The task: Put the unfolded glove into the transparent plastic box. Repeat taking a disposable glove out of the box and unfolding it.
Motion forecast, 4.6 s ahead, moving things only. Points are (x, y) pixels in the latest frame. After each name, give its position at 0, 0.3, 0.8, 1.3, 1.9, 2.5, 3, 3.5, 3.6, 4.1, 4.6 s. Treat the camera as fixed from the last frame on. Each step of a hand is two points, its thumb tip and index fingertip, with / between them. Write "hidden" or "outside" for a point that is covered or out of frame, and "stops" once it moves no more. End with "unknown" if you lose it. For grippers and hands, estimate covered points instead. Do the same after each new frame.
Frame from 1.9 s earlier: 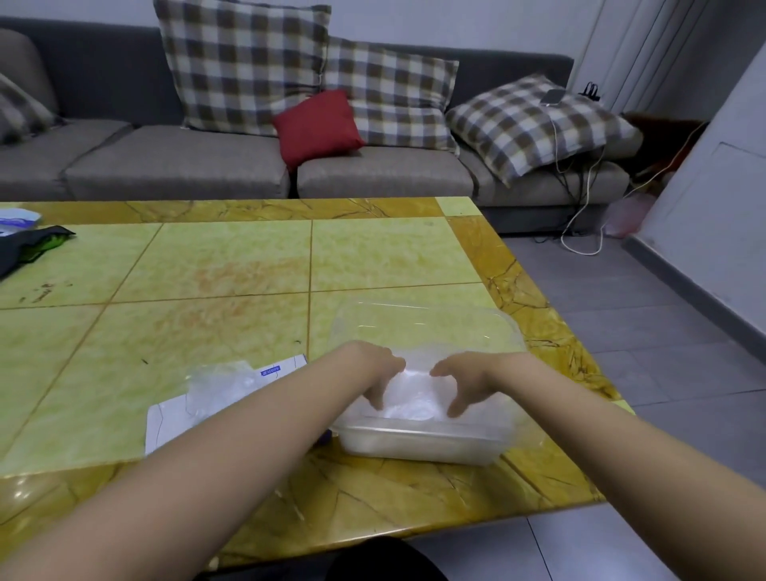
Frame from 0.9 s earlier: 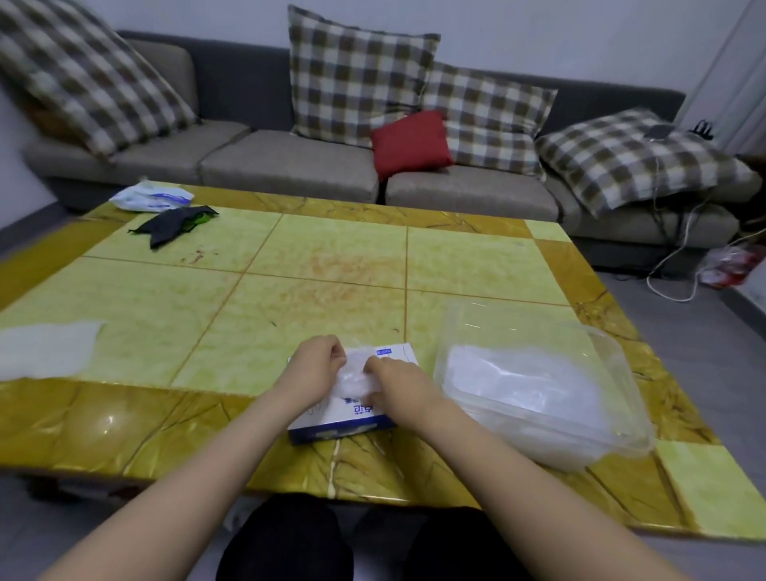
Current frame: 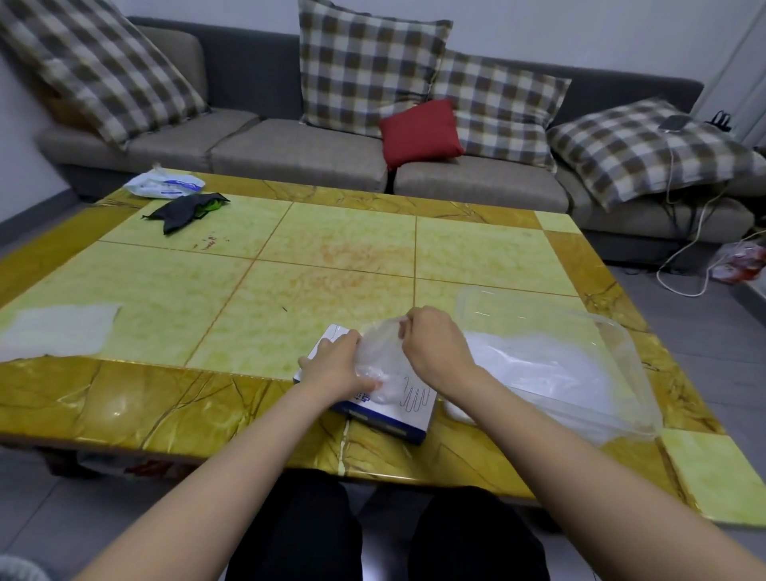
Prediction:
clear disposable glove: (383, 357) (409, 321) (423, 338) (410, 346) (421, 324) (467, 278) (462, 320) (529, 311) (551, 292) (526, 326) (527, 361)
left hand: (377, 375)/(359, 349) (377, 376)/(362, 345) (422, 300)/(420, 251) (381, 288)/(398, 303) (360, 408)/(364, 378) (362, 400)/(374, 364) (465, 283)/(475, 278) (491, 247)/(495, 248) (500, 235)/(514, 232) (470, 319)/(484, 331) (506, 352)/(483, 348)
right hand: (413, 317)/(407, 332) (462, 274)/(453, 288) (461, 278)/(464, 294) (475, 306)/(475, 311) (457, 313)/(464, 317) (517, 255)/(518, 262) (468, 285)/(475, 281) (580, 265)/(571, 259) (617, 253)/(600, 243) (583, 368)/(543, 367) (543, 348)/(533, 350)

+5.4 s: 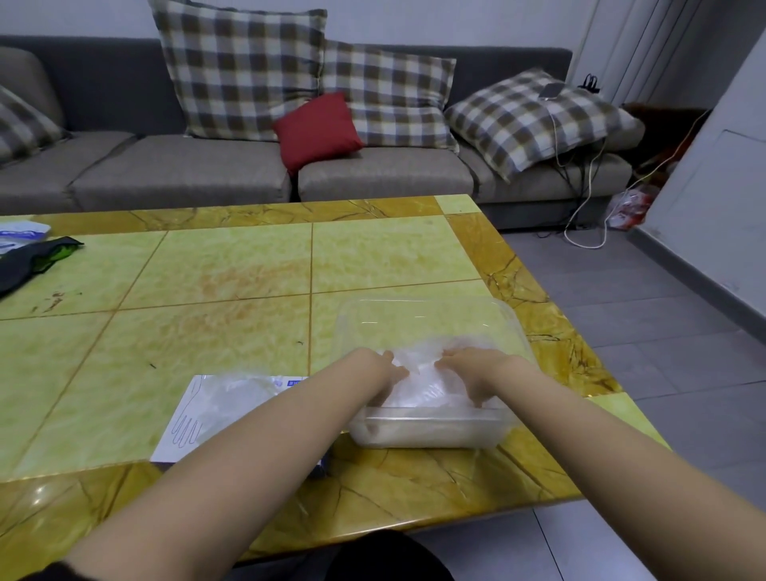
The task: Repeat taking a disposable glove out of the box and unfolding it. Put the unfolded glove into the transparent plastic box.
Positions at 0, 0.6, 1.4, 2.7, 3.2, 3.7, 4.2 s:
white and blue glove carton: (239, 424) (239, 424) (247, 431) (259, 431) stops
clear disposable glove: (237, 401) (237, 401) (249, 423) (341, 373) (357, 379) (375, 391) (387, 387)
left hand: (372, 408)/(406, 364) (253, 340)/(266, 328) (255, 400)/(247, 383) (310, 343)/(313, 349) (336, 327)/(344, 337) (382, 375)/(372, 321) (351, 332)/(355, 342)
right hand: (473, 402)/(435, 359) (274, 395)/(290, 355) (252, 398)/(258, 334) (413, 314)/(405, 320) (394, 334)/(360, 280) (402, 326)/(395, 338) (429, 318)/(420, 334)

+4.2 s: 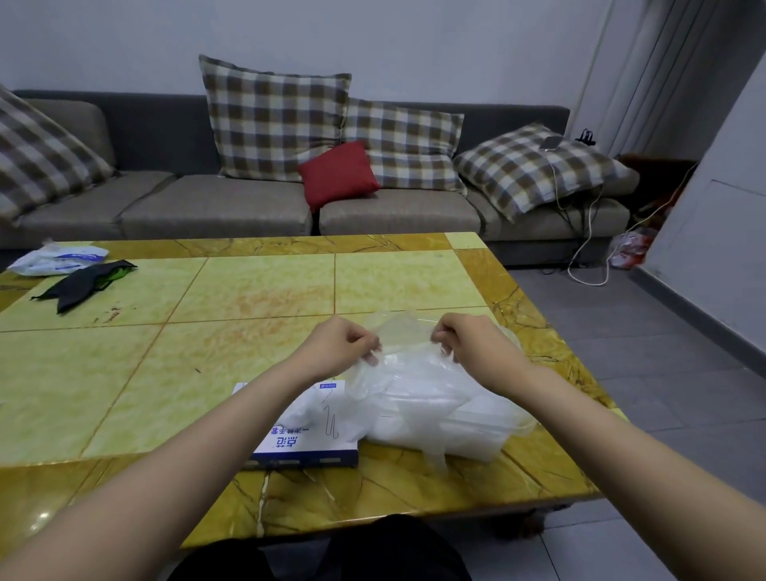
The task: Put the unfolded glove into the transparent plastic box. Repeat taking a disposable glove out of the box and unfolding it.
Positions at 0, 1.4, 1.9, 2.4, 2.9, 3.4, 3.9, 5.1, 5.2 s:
white and blue glove carton: (297, 424) (297, 424) (297, 424) (297, 424) (297, 424) (297, 424) (293, 424) (318, 430) (316, 430)
transparent plastic box: (443, 389) (443, 389) (443, 389) (443, 389) (445, 383) (452, 371) stops
clear disposable glove: (407, 383) (419, 352) (428, 380) (428, 391) (451, 374) hidden hidden hidden hidden
clear disposable glove: hidden hidden (283, 388) (283, 388) (284, 395) (286, 401) (288, 408) (335, 353) (342, 340)
left hand: (378, 337)/(380, 347) (380, 354)/(383, 363) (403, 369)/(415, 346) (384, 404)/(409, 371) (366, 341)/(363, 321) (355, 353)/(360, 329) (274, 430)/(272, 393) (302, 444)/(298, 402) (303, 437)/(298, 392)
right hand: (443, 327)/(435, 341) (450, 383)/(439, 388) (442, 389)/(423, 357) (471, 413)/(436, 376) (369, 394)/(373, 387) (407, 395)/(394, 381) (304, 427)/(288, 392) (362, 293)/(372, 304) (371, 280)/(381, 293)

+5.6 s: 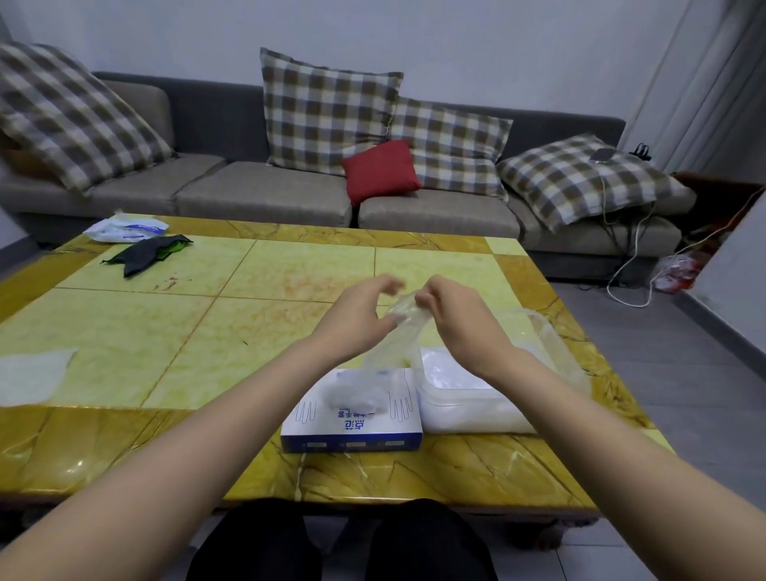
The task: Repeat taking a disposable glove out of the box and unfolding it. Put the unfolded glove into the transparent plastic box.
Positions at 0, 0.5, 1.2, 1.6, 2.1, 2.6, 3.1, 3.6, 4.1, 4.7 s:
clear disposable glove: (395, 335) (408, 328) (434, 316) (479, 297) (474, 330) (479, 353) (472, 379) (475, 377) hidden hidden
left hand: (403, 309)/(404, 286) (395, 293)/(394, 308) (403, 267)/(401, 274) (430, 251)/(446, 252) (444, 344)/(429, 362) (459, 367)/(432, 364) (427, 391)/(455, 360) (461, 344)/(463, 326) (349, 366)/(352, 363) (348, 379)/(345, 385)
right hand: (421, 288)/(426, 307) (464, 313)/(443, 299) (471, 278)/(479, 286) (553, 259)/(532, 254) (521, 359)/(502, 373) (491, 348)/(483, 346) (505, 399)/(476, 362) (482, 352)/(473, 348) (372, 378)/(362, 358) (368, 400)/(366, 380)

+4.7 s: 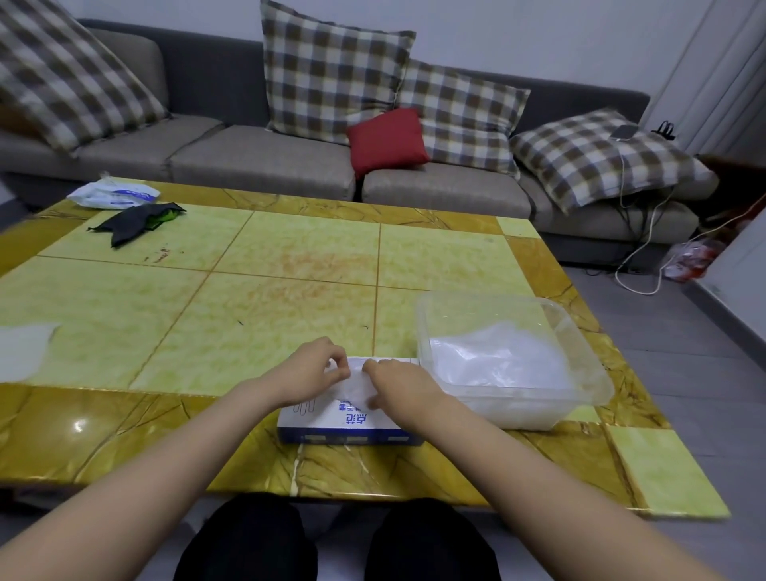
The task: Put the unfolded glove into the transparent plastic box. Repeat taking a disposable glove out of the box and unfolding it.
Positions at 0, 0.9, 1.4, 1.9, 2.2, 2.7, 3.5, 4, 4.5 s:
clear disposable glove: (354, 386) (354, 373) (397, 330) (439, 303) (468, 312) (497, 298) (522, 310) (563, 269) (502, 347)
left hand: (350, 368)/(347, 376) (364, 385)/(354, 360) (362, 399)/(355, 371) (436, 311)/(406, 241) (454, 277)/(456, 282) (474, 239)/(491, 245) (501, 255)/(503, 260) (508, 250)/(515, 254) (448, 368)/(454, 375)
right hand: (371, 392)/(369, 369) (374, 355)/(366, 352) (459, 301)/(444, 295) (497, 265)/(484, 268) (504, 272)/(509, 279) (498, 304)/(502, 284) (550, 287)/(550, 274) (598, 263)/(579, 256) (539, 369)/(508, 363)

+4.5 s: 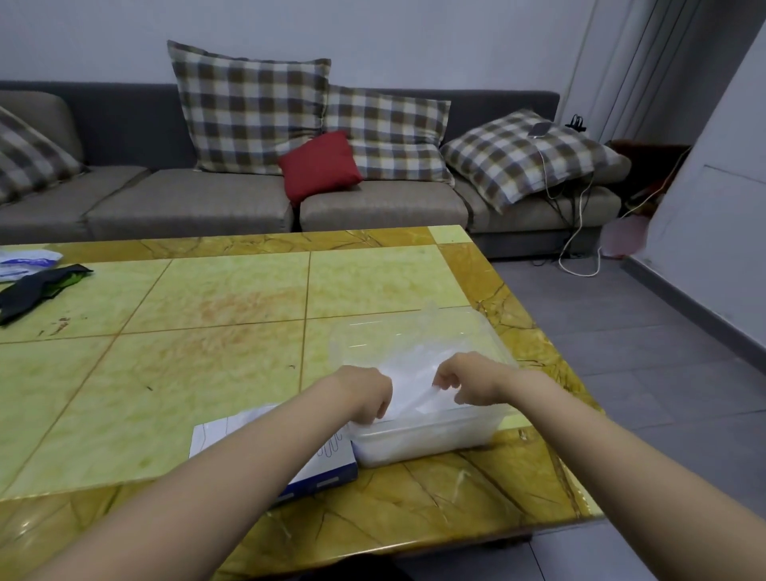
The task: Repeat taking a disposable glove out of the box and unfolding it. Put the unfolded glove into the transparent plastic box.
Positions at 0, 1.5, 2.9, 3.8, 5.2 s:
clear disposable glove: (413, 371) (403, 389) hidden hidden hidden
clear disposable glove: (268, 444) (268, 444) (257, 440) (283, 392) (421, 289)
left hand: (369, 401)/(380, 406) (317, 338)/(332, 319) (270, 406)/(267, 413) (307, 362)/(268, 284) (374, 215)/(372, 221)
right hand: (462, 384)/(434, 382) (350, 338)/(334, 329) (273, 417)/(277, 411) (308, 339)/(339, 347) (471, 239)/(469, 235)

